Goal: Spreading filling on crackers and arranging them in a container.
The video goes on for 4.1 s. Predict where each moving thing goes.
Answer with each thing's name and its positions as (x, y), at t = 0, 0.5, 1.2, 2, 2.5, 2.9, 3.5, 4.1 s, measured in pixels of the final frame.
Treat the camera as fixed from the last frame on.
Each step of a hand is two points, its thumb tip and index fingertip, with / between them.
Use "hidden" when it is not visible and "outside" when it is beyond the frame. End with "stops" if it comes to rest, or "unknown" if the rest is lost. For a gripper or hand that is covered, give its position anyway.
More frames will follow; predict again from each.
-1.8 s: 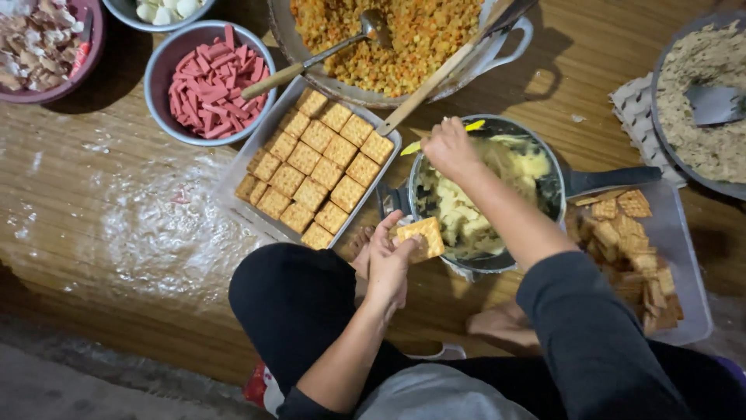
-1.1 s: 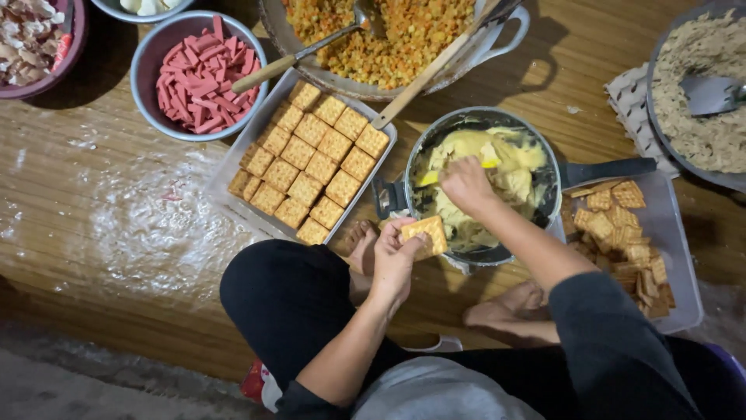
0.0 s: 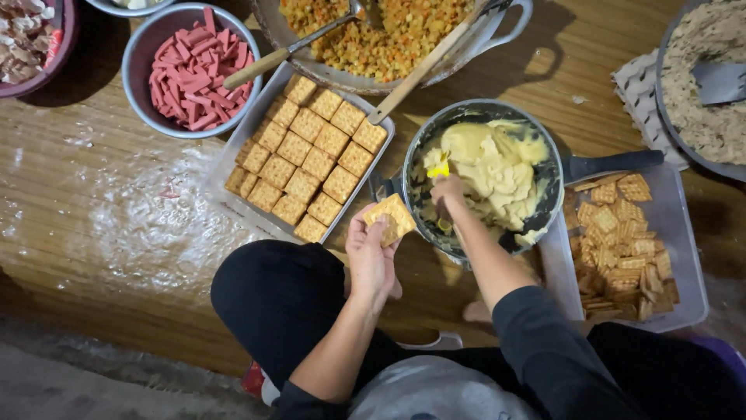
yellow plastic spatula: (439, 173) (430, 181) (556, 178) (529, 223) (559, 232) (538, 216) (518, 228) (528, 220)
square cracker: (390, 219) (390, 216) (472, 197) (480, 208) (476, 183) (468, 180) (473, 193) (468, 196)
left hand: (381, 218)/(372, 206) (386, 220)/(377, 204) (455, 193)/(464, 179) (468, 190)/(482, 188) (463, 171)/(478, 164) (455, 171)/(469, 159) (459, 180)/(472, 177) (455, 177)/(469, 171)
right hand: (440, 180)/(439, 184) (432, 165)/(429, 173) (552, 188)/(548, 196) (545, 237)/(539, 227) (574, 259)/(575, 261) (541, 242)/(537, 241) (530, 240)/(534, 223) (527, 237)/(525, 241)

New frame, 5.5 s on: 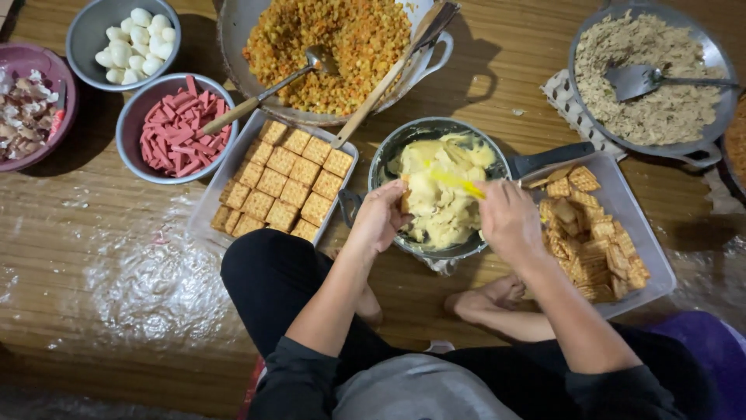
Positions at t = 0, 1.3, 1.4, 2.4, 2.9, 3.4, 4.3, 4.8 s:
yellow plastic spatula: (469, 187) (412, 195) (406, 191) (434, 172) (441, 190) (457, 175) (425, 212) (439, 225)
square cracker: (407, 196) (371, 170) (365, 167) (361, 177) (386, 188) (379, 186) (380, 187) (396, 174)
left hand: (401, 186)/(408, 182) (350, 161)/(370, 157) (346, 161)/(366, 157) (343, 168)/(357, 164) (373, 178)/(387, 176) (366, 173)/(380, 170) (362, 172)/(376, 166) (362, 159)/(387, 159)
right hand: (479, 196)/(477, 188) (420, 203)/(424, 207) (417, 202)/(421, 198) (434, 183)/(439, 191) (452, 188)/(446, 180) (463, 176)/(467, 195) (452, 211)/(464, 215) (572, 185)/(572, 189)

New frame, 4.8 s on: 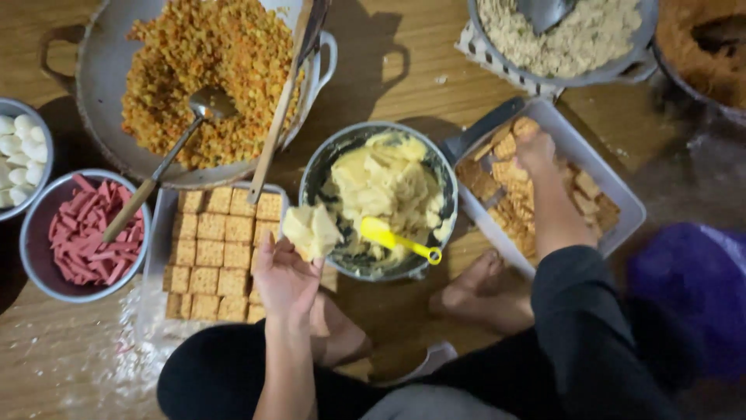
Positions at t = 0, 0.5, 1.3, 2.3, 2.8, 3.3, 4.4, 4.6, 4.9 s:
square cracker: (308, 238) (323, 223) (308, 248) (305, 247) (304, 254) (291, 271) (303, 278) (307, 278) (307, 283)
square cracker: hidden hidden (354, 220) (309, 277) (312, 248) (302, 278) (308, 286) stops
left hand: (263, 238)/(292, 226) (286, 216)/(318, 205) (275, 241)/(303, 229) (281, 242)/(301, 233) (280, 247)/(295, 237) (292, 274)/(285, 246) (316, 300)/(302, 273) stops
right hand: (519, 144)/(521, 148) (512, 139)/(514, 134) (361, 214)/(358, 191) (319, 270)/(324, 259) (314, 233)/(323, 223) (307, 267)/(316, 254) (318, 302)/(324, 271) (320, 299)/(325, 269) (313, 309)/(325, 284)

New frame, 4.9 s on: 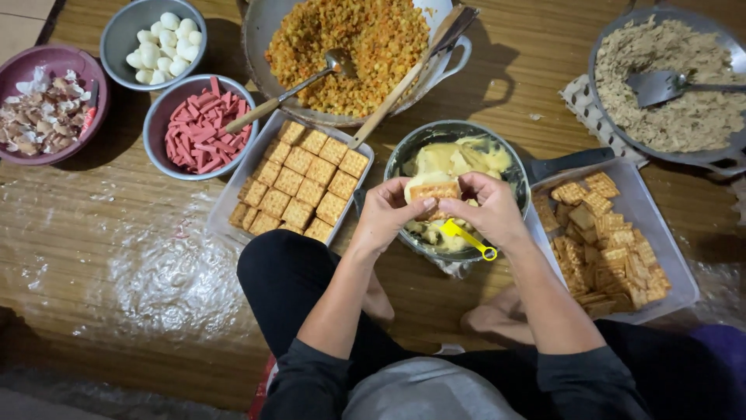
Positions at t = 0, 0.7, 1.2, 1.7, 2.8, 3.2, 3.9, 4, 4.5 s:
yellow plastic spatula: (464, 236) (464, 236) (464, 236) (446, 225) (460, 189) (448, 190) (454, 196) (453, 194) (467, 189)
square cracker: (432, 190) (435, 192) (424, 193) (398, 182) (410, 182) (410, 189) (414, 195) (414, 194) (425, 194)
square cracker: (435, 197) (436, 197) (427, 199) (404, 187) (406, 175) (406, 184) (413, 191) (414, 192) (420, 198)
left hand: (439, 204)/(429, 188) (443, 210)/(429, 182) (438, 198)/(428, 189) (420, 189)/(401, 186) (415, 200)/(404, 177) (418, 205)/(409, 180) (423, 204)/(416, 181) (423, 204)/(417, 183) (432, 205)/(423, 186)
right hand: (433, 209)/(448, 196) (441, 208)/(449, 192) (433, 209)/(440, 191) (461, 235)/(464, 230) (461, 197)/(468, 199) (443, 199)/(462, 205) (447, 202)/(466, 205) (448, 202)/(467, 204) (463, 196)/(481, 202)

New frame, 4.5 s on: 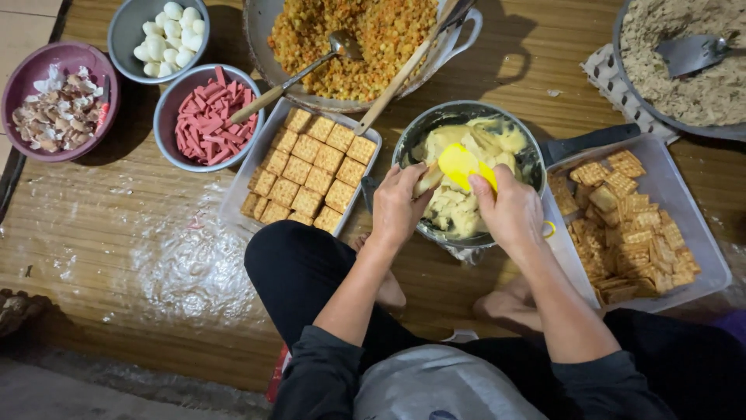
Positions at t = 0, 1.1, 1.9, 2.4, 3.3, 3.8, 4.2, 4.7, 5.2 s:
yellow plastic spatula: (473, 173) (477, 172) (474, 176) (498, 181) (571, 211) (454, 166) (474, 164) (541, 205) (515, 167)
square cracker: (429, 180) (429, 176) (428, 179) (424, 172) (416, 169) (407, 170) (424, 175) (411, 171) (426, 177)
square cracker: (424, 184) (429, 185) (427, 186) (424, 177) (417, 174) (409, 176) (424, 181) (408, 174) (429, 182)
left hand: (437, 191)/(427, 171) (437, 190)/(426, 172) (440, 189)/(432, 169) (440, 182)/(427, 166) (428, 177)/(420, 165) (430, 176)/(417, 158) (434, 181)/(429, 165) (427, 177)/(409, 169) (448, 192)/(432, 171)
right hand: (468, 181)/(488, 186) (472, 180)/(490, 187) (472, 186)/(488, 194) (500, 187)/(511, 195) (568, 210)/(583, 221) (456, 170)/(481, 180) (477, 170)/(498, 177) (546, 208)/(556, 218) (508, 177)/(528, 189)

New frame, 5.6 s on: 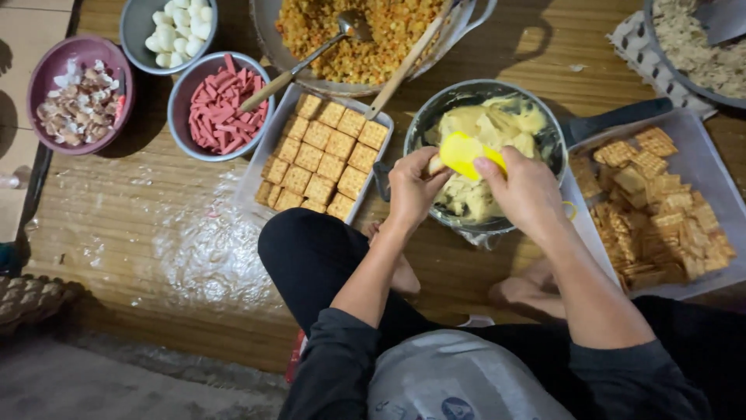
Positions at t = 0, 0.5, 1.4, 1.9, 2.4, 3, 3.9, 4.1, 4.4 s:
yellow plastic spatula: (478, 159) (484, 162) (521, 156) (486, 160) (556, 183) (488, 158) (566, 196) (579, 167) (490, 160)
square cracker: (435, 165) (440, 165) (449, 158) (443, 163) (430, 156) (440, 162) stops
square cracker: (436, 170) (440, 171) (450, 164) (444, 169) (430, 161) (442, 165) stops
left hand: (462, 172)/(450, 153) (464, 173)/(452, 153) (464, 168)/(453, 151) (464, 171)/(453, 152) (448, 166)/(430, 153) (451, 170)/(443, 154) (448, 164)/(431, 164) (462, 175)/(440, 154) (458, 176)/(445, 158)
right hand: (476, 164)/(498, 173) (483, 164)/(502, 172) (513, 163)/(530, 175) (485, 166)/(502, 174) (558, 182)/(567, 193) (485, 169)/(508, 175) (573, 198)/(589, 211) (579, 172)/(596, 183) (489, 164)/(509, 174)

